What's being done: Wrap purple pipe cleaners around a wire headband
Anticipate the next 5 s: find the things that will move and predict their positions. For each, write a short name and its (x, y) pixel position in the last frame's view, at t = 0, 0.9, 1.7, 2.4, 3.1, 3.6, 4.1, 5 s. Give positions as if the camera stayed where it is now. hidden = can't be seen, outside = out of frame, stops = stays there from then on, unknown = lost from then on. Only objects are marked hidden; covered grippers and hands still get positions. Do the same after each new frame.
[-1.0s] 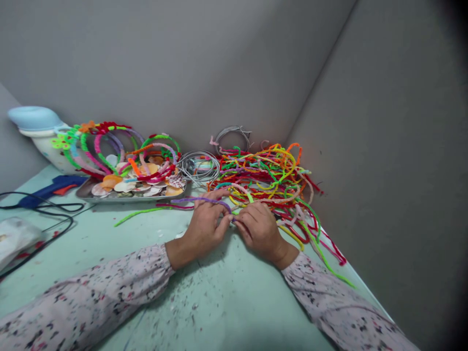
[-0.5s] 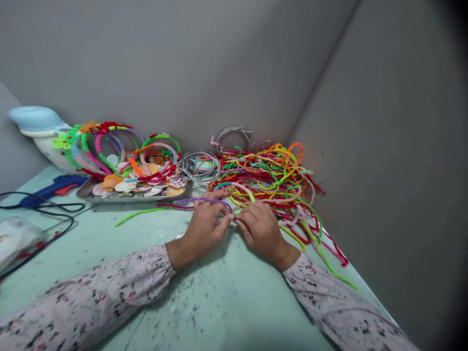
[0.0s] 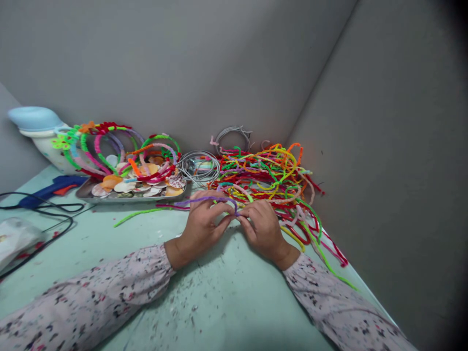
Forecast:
purple pipe cleaner: (211, 199) (213, 200) (217, 195) (219, 195) (222, 189) (224, 190) (218, 186) (223, 188)
wire headband with pastel wrapping: (243, 189) (242, 186) (245, 181) (247, 180) (247, 179) (247, 178) (245, 180) (244, 184)

